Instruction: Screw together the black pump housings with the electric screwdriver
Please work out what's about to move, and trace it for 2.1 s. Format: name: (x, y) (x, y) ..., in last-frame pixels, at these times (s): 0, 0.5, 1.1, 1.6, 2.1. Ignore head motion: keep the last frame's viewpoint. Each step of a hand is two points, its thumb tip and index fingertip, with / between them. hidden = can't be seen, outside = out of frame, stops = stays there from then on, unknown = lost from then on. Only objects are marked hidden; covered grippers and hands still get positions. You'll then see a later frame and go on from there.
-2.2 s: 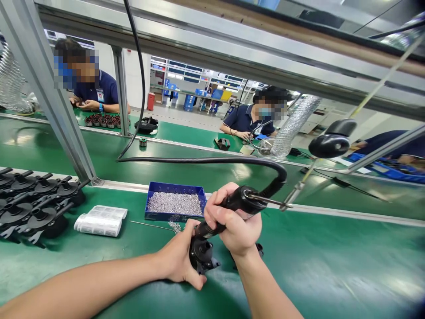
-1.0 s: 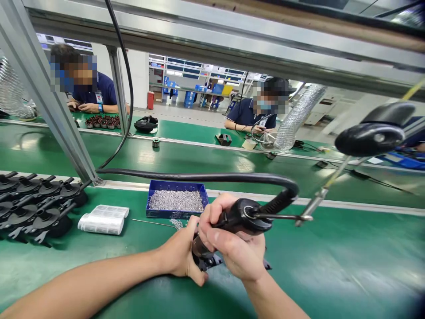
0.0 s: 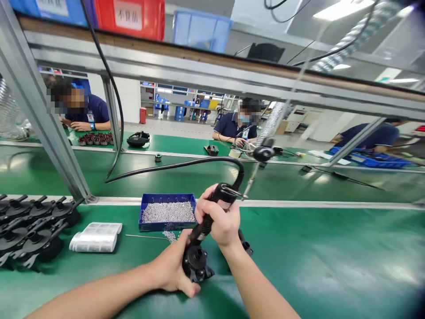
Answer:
black electric screwdriver: (212, 212) (322, 215) (351, 219) (332, 218) (330, 220)
black pump housing: (196, 262) (179, 247) (194, 246) (188, 248) (198, 252)
left hand: (198, 297)/(201, 242) (169, 224)/(196, 236) (206, 271)/(192, 223) (187, 266)/(193, 224) (183, 251)/(196, 251)
right hand: (199, 202)/(204, 203) (295, 190)/(303, 194) (312, 194)/(328, 198) (299, 194)/(311, 197) (305, 199)/(317, 200)

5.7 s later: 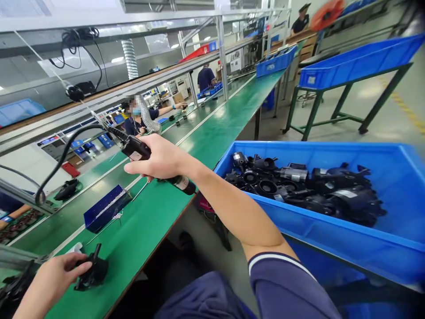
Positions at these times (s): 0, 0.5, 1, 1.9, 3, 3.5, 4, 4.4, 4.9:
black electric screwdriver: (157, 162) (118, 189) (101, 186) (99, 185) hidden hidden (94, 183) (91, 188) (92, 194)
black pump housing: (92, 270) (95, 271) (129, 226) (129, 226) (129, 226) (129, 226) (129, 226) (126, 223) (122, 225)
left hand: (94, 261)/(88, 262) (93, 263)/(95, 263) (123, 222)/(126, 220) (124, 224)/(129, 227) unknown
right hand: (127, 170)/(140, 162) (85, 203)/(98, 193) (80, 191)/(91, 187) (85, 192)/(97, 191) unknown

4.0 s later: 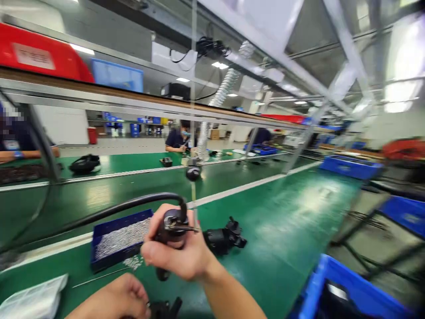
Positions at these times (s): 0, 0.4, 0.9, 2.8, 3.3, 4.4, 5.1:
black electric screwdriver: (170, 239) (154, 237) (144, 241) (140, 251) (187, 214) (195, 214) (197, 208)
black pump housing: (163, 310) (148, 303) (143, 309) (145, 315) (151, 293) (134, 264) (130, 246)
left hand: (152, 318)/(141, 311) (144, 299)/(138, 297) (143, 309)/(135, 306) (144, 309)/(144, 295) outside/(150, 282) (112, 295)/(137, 279) (112, 268)/(133, 256)
right hand: (130, 262)/(147, 240) (140, 237)/(146, 231) (128, 243)/(135, 237) (117, 244)/(127, 242) (165, 203)/(171, 204) (173, 202)/(179, 209) (176, 205)/(187, 210)

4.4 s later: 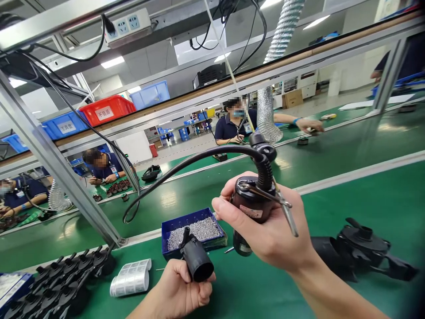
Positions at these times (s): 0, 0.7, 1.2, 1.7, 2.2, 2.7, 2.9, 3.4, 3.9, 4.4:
black electric screwdriver: (248, 211) (248, 203) (248, 204) (239, 218) (228, 223) (196, 244) (207, 242) (202, 248) (203, 245) (197, 245)
black pump housing: (197, 258) (189, 239) (224, 298) (221, 300) (221, 300) (221, 300) (221, 300) (221, 301) (217, 299) (218, 298)
left hand: (186, 281)/(206, 273) (180, 257)/(197, 250) (211, 317)/(223, 283) (210, 284)/(221, 269) (212, 295)/(208, 289) unknown
right hand: (216, 197)/(225, 205) (216, 201)/(233, 206) (214, 202)/(226, 206) (210, 206)/(219, 208) (205, 212)/(214, 213) (175, 240)/(186, 236) (189, 231)/(198, 230) (186, 239)/(194, 236) (188, 237)/(196, 234) (181, 239)/(189, 239)

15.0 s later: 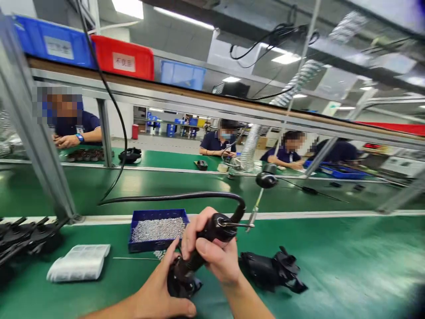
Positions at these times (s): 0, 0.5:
black electric screwdriver: (205, 243) (188, 245)
left hand: (194, 315)/(182, 243) (191, 307)/(198, 251)
right hand: (197, 243)/(199, 231) (170, 234)/(177, 231)

